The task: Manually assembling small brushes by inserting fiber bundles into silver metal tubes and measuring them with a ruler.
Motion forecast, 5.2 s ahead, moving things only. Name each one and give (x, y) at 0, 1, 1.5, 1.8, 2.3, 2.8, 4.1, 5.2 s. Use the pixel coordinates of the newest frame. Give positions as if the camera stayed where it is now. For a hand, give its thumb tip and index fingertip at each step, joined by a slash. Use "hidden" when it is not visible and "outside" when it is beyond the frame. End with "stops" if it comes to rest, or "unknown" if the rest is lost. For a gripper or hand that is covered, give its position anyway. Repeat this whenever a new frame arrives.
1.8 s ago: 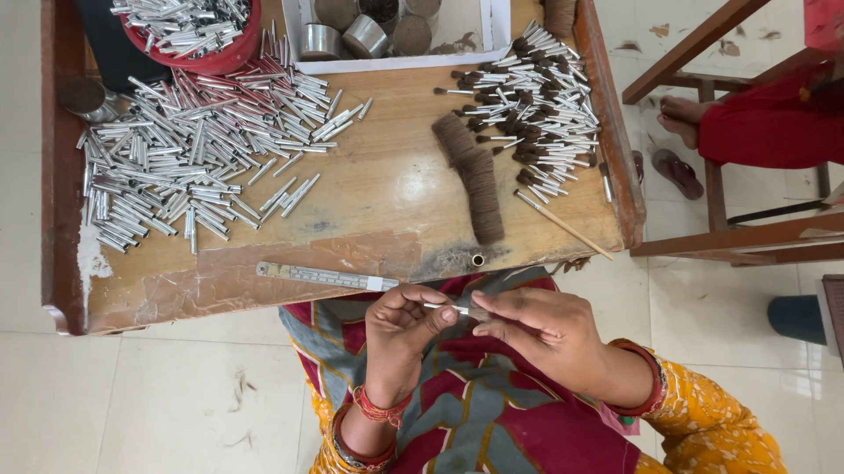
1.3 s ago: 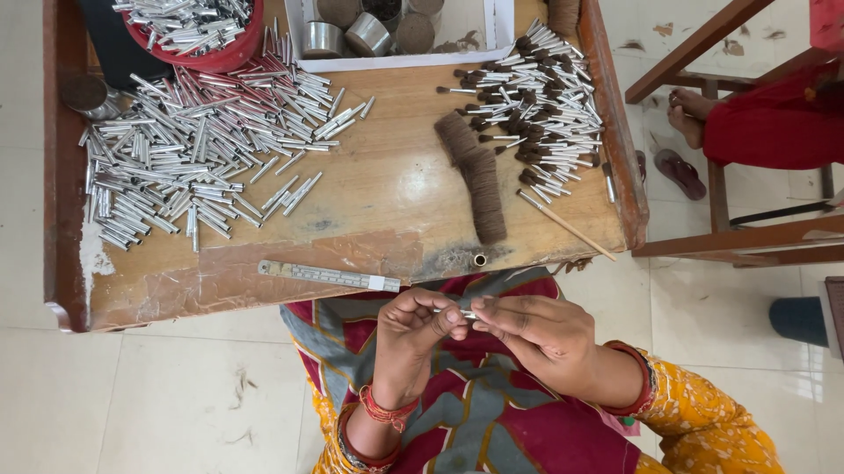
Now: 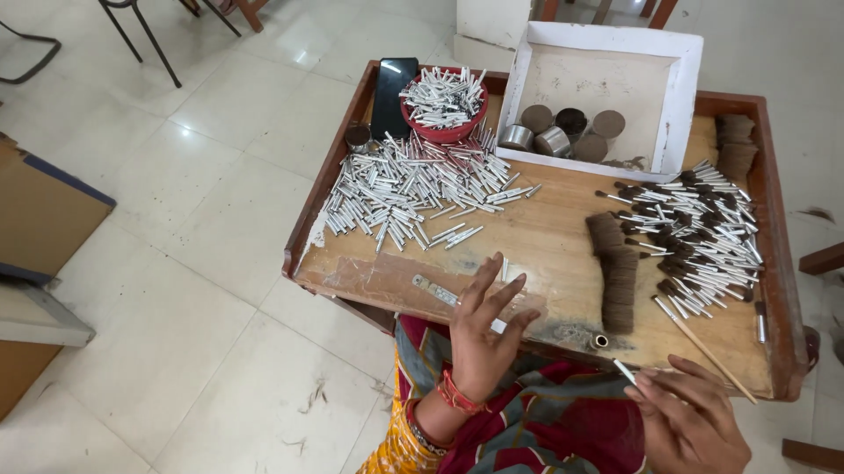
silver tube with brown bristles: (626, 373) (554, 337) (568, 351) (563, 335) (588, 362) (592, 371) (523, 339) hidden
thin wooden stick with metal tip: (704, 349) (621, 393) (618, 394) (682, 361) (702, 334) stops
left hand: (536, 318)/(528, 295) (550, 339)/(553, 331) (570, 358)/(569, 348) (563, 350)/(563, 340) (586, 376)/(583, 362) (593, 385)/(588, 371) (480, 341)/(486, 318) (610, 312)/(611, 300)
right hand: (633, 383)/(647, 376) (633, 405)/(618, 374) (624, 401)/(608, 372) (675, 358)/(675, 340) (601, 367)/(603, 353) (602, 363)/(603, 363) (535, 360)/(527, 342) (693, 325)/(680, 302)

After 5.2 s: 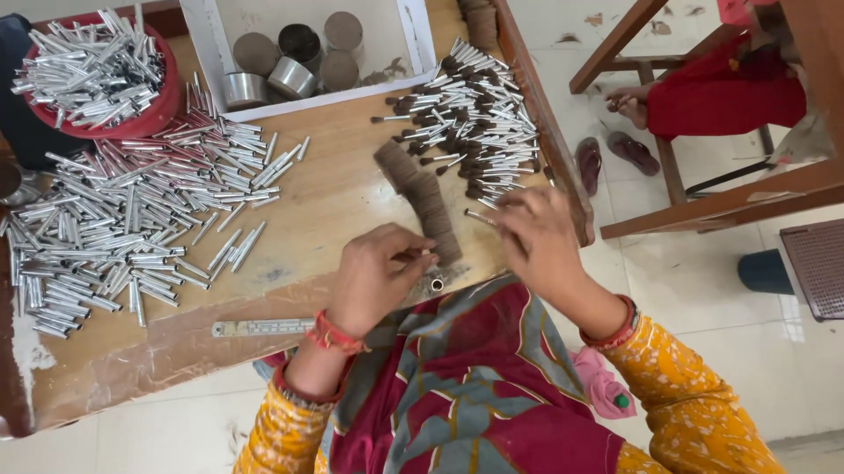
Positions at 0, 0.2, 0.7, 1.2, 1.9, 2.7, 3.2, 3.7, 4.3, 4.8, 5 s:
small brass cup: (437, 284) (437, 284) (437, 284) (437, 284) (437, 284) (437, 284) (437, 284) (439, 291) (446, 295) stops
small tuft of brown fibers: hidden hidden hidden (449, 260) (399, 282) (450, 326) (450, 333) (442, 289) (451, 296) hidden hidden
left hand: (431, 258)/(427, 245) (443, 251)/(443, 242) (447, 264)/(441, 246) (446, 266)/(439, 251) (397, 280)/(383, 277) (442, 328)/(443, 324) (453, 337)/(455, 334) (428, 303)/(430, 281) (433, 304)/(434, 290) (435, 314)/(420, 278) (431, 312)/(417, 276)
right hand: (504, 229)/(486, 214) (490, 285)/(463, 275) (474, 287)/(461, 271) (471, 285)/(459, 273) (476, 294)/(459, 275) (465, 339)/(456, 322) (469, 338)/(459, 329) (460, 290)/(452, 283) (454, 309)/(446, 280) (452, 323)/(439, 291) (450, 314)/(440, 288)

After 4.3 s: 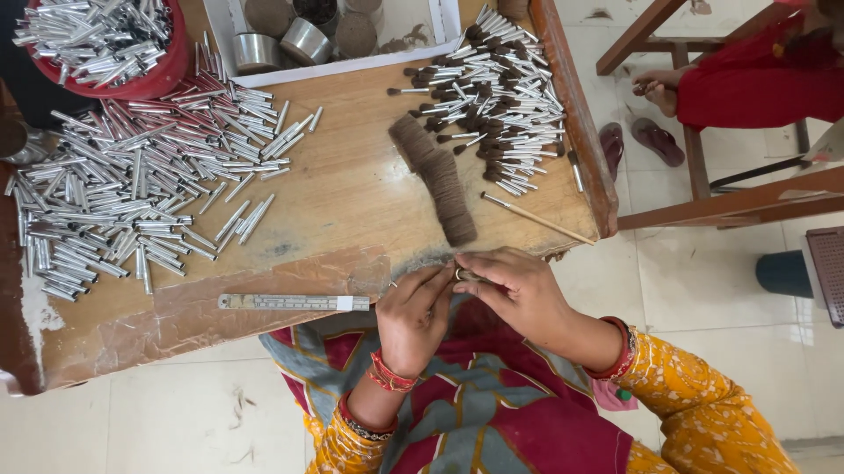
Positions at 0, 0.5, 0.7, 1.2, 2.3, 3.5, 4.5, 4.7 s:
long silver metal tube: hidden hidden hidden (266, 201) (285, 211) (304, 243) stops
left hand: (446, 283)/(448, 269) (448, 293)/(435, 255) (444, 290)/(432, 253) (271, 224)/(260, 227) (273, 234)/(275, 215) (465, 286)/(444, 266) (452, 278)/(445, 263) (447, 280)/(442, 262)

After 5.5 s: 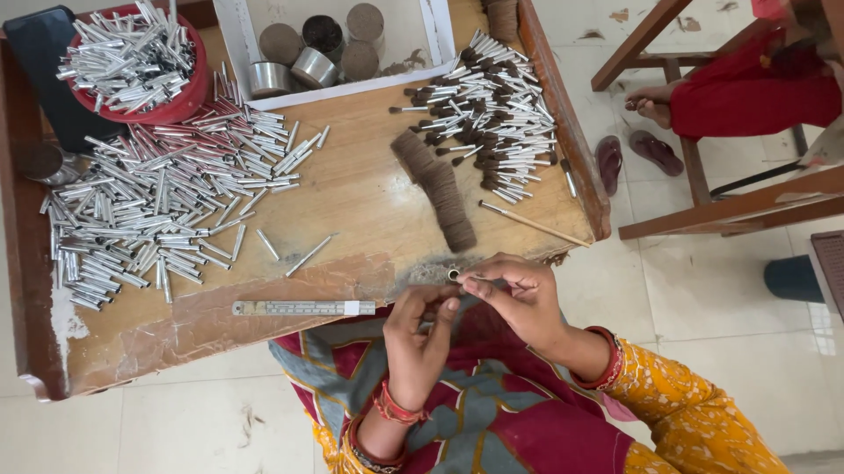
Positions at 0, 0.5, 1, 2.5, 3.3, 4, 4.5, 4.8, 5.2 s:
small tuft of brown fibers: (462, 279) (466, 316) (463, 317) (474, 318) (475, 308) (476, 310) (478, 313) stops
short silver metal tube: hidden hidden hidden hidden hidden (290, 224) (306, 224) (316, 224) (327, 224)
left hand: (450, 303)/(441, 288) (454, 324)/(465, 322) (442, 322)/(446, 322) (220, 196)/(220, 197) (254, 213)/(248, 211) (246, 261)/(233, 259) outside outside (304, 262)/(292, 254)
right hand: (472, 285)/(465, 278) (476, 322)/(468, 311) (488, 336)/(483, 324) (490, 323)/(475, 311) (486, 311)/(477, 298) (487, 314)/(478, 299) (487, 318)/(481, 304) (491, 320)/(485, 305) (493, 320)/(488, 306)

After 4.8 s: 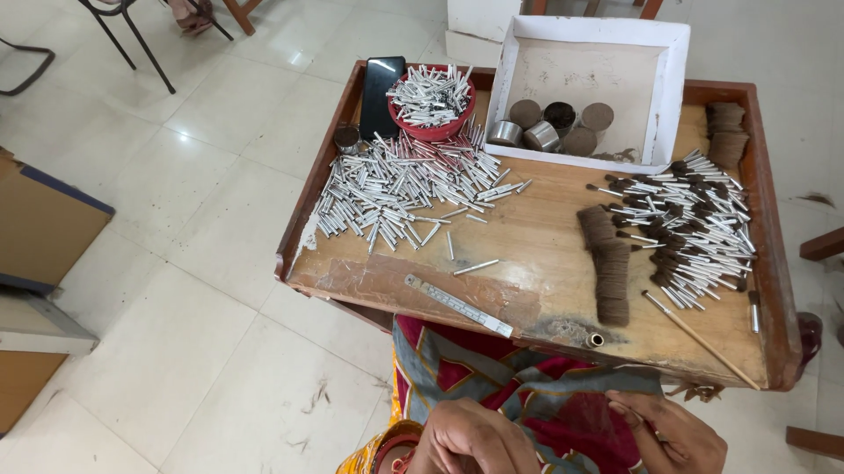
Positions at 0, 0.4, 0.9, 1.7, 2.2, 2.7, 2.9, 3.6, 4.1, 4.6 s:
small tuft of brown fibers: (609, 399) (612, 401) (602, 405) (599, 401) (596, 406) (591, 399) (590, 398) (594, 404) (597, 400) (603, 398)
short silver metal tube: (483, 260) (492, 264) (507, 225) stops
left hand: outside (490, 274)/(485, 265) (466, 463)/outside (571, 382)/(569, 377) (578, 389)/(577, 389) (567, 387)/(564, 383) (567, 388)/(564, 383) (567, 397)/(565, 387) (572, 390)/(570, 384) (574, 392)/(572, 388)
right hand: (620, 408)/(620, 390) (621, 410)/(621, 394) (616, 414)/(609, 393) (623, 418)/(618, 400) (616, 412)/(611, 395) (605, 410)/(597, 382) (603, 413)/(593, 382) (600, 419)/(601, 389) (585, 427)/(603, 386) (600, 424)/(613, 383)

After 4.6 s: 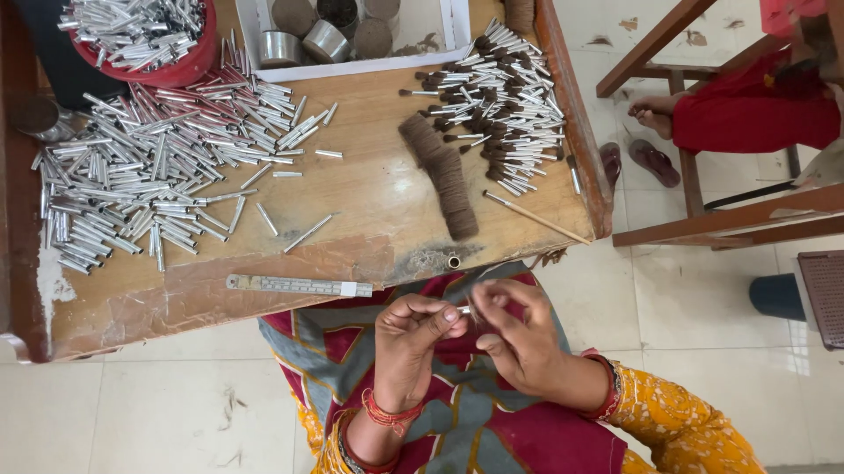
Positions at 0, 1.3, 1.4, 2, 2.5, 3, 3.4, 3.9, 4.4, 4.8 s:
thin wooden stick with metal tip: (535, 217) (485, 304) (483, 305) (530, 227) (542, 224) stops
silver metal tube: (462, 311) (424, 284) (427, 285) (429, 267) (458, 303) (469, 317) (472, 321) (466, 326) (470, 321) (466, 314)
left hand: (447, 312)/(445, 309) (425, 289)/(416, 283) (432, 294)/(423, 287) (432, 287)/(428, 274) (460, 314)/(456, 302) (474, 326)/(470, 318) (473, 330)/(468, 321) (472, 331)/(467, 322) (474, 330)/(468, 319) (468, 329)/(462, 317)
right hand: (476, 337)/(477, 296) (498, 314)/(475, 297) (495, 314)/(476, 297) (524, 228)/(521, 215) (465, 303)/(466, 292) (477, 313)/(479, 308) (483, 320)/(481, 313) (481, 323)/(480, 317) (485, 322)/(483, 316) (492, 325)/(478, 299)

